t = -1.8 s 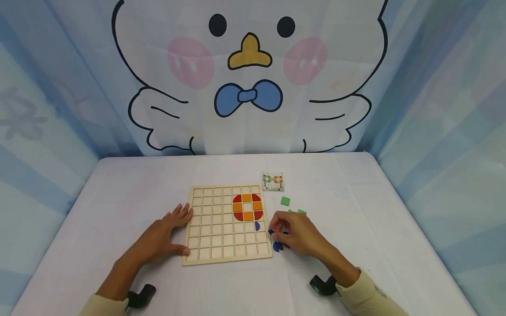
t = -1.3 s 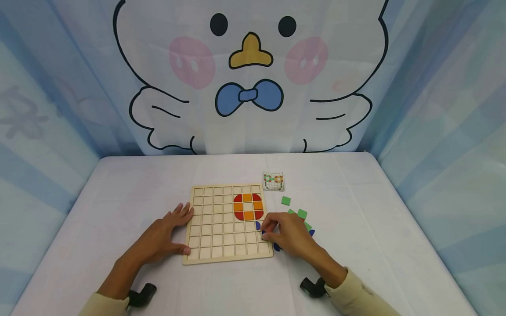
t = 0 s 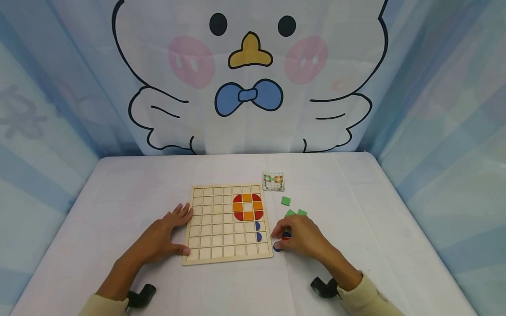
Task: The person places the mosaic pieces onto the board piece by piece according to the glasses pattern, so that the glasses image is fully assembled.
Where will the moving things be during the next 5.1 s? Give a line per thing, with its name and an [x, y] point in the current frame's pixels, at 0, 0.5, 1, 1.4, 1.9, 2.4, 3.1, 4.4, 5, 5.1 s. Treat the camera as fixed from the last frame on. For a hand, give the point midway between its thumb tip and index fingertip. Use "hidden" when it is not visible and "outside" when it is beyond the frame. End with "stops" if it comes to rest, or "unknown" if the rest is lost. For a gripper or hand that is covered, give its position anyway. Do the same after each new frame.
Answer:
blue semicircle tile: [277, 247] [278, 246] [275, 236] [271, 230] [260, 237] [252, 249] stops
green square tile: [285, 201] [285, 201] [285, 201] [285, 201] [285, 201] [285, 201] [285, 201] [286, 200] [275, 203] [269, 204]
right hand: [275, 240] [278, 246] [276, 236] [270, 231] [261, 238] [253, 248] [253, 249] [288, 200] [278, 201] [273, 202]

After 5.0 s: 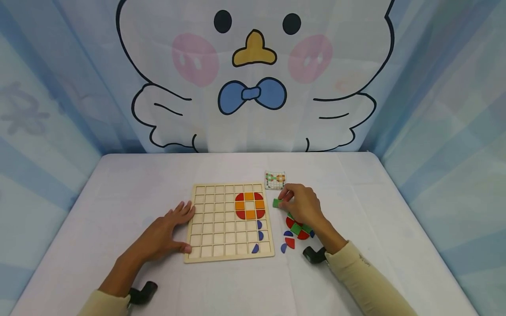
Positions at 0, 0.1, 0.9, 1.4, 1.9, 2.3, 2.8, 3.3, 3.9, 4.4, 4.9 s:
green square tile: [277, 203] [271, 204] [236, 206] [229, 206] stops
green square tile: [293, 214] [293, 214] [293, 214] [293, 214] [293, 214] [293, 214] [293, 214] [292, 214] [290, 215] [278, 212] [256, 210]
right hand: [280, 201] [275, 202] [240, 204] [233, 204] [232, 205] [242, 204] [270, 206] [292, 211] [291, 214] [280, 210] [260, 207]

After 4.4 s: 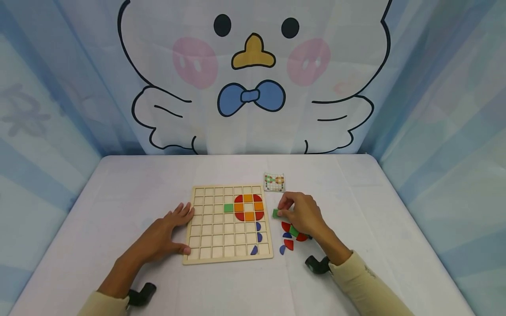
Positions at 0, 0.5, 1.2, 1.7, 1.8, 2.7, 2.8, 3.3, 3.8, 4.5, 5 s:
green square tile: [277, 213] [255, 211] [231, 208] [219, 208] stops
right hand: [279, 211] [259, 208] [233, 205] [222, 205] [222, 205] [233, 205] [238, 205] [267, 207] [284, 217] [283, 225] [279, 220]

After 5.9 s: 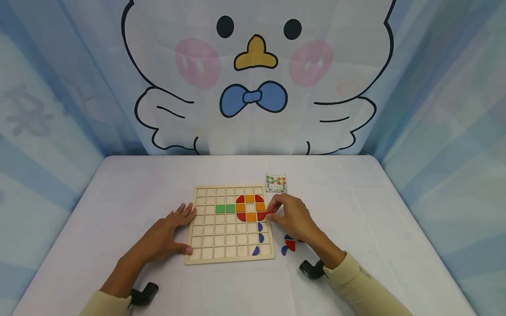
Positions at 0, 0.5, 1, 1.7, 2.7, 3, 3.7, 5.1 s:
red quarter-circle tile: [266, 212] [252, 207] [233, 202] [220, 198] stops
green square tile: [304, 216] [304, 216] [304, 216] [304, 216] [304, 216] [304, 216] [304, 216] [280, 208]
right hand: [268, 214] [250, 206] [234, 200] [221, 196] [226, 198] [243, 197] [292, 204] [283, 207]

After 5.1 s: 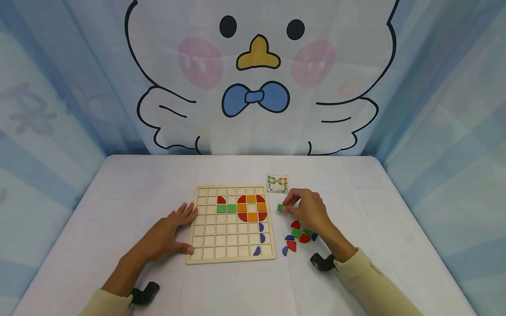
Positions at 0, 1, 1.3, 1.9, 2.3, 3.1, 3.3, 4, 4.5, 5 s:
green square tile: [281, 208] [230, 200] [219, 200] [211, 200] stops
red quarter-circle tile: [296, 225] [296, 225] [296, 225] [296, 225] [296, 225] [296, 225] [296, 225] [293, 224] [288, 224] [269, 214]
right hand: [284, 207] [233, 199] [222, 198] [215, 197] [222, 197] [282, 205] [292, 212] [295, 223] [290, 221] [271, 211]

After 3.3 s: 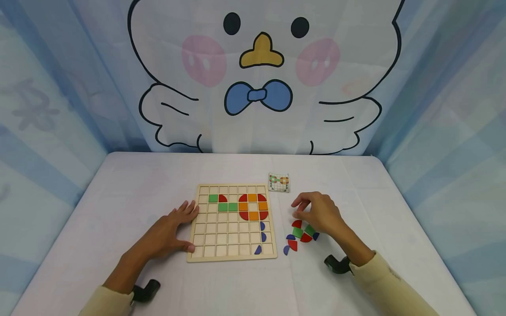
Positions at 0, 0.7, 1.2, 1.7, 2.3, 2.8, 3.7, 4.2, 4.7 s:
red quarter-circle tile: [297, 224] [294, 224] [290, 223] [271, 213] [235, 204] [211, 201] [204, 200] stops
right hand: [293, 211] [297, 222] [292, 221] [273, 211] [239, 201] [215, 198] [206, 196] [218, 195] [254, 205]

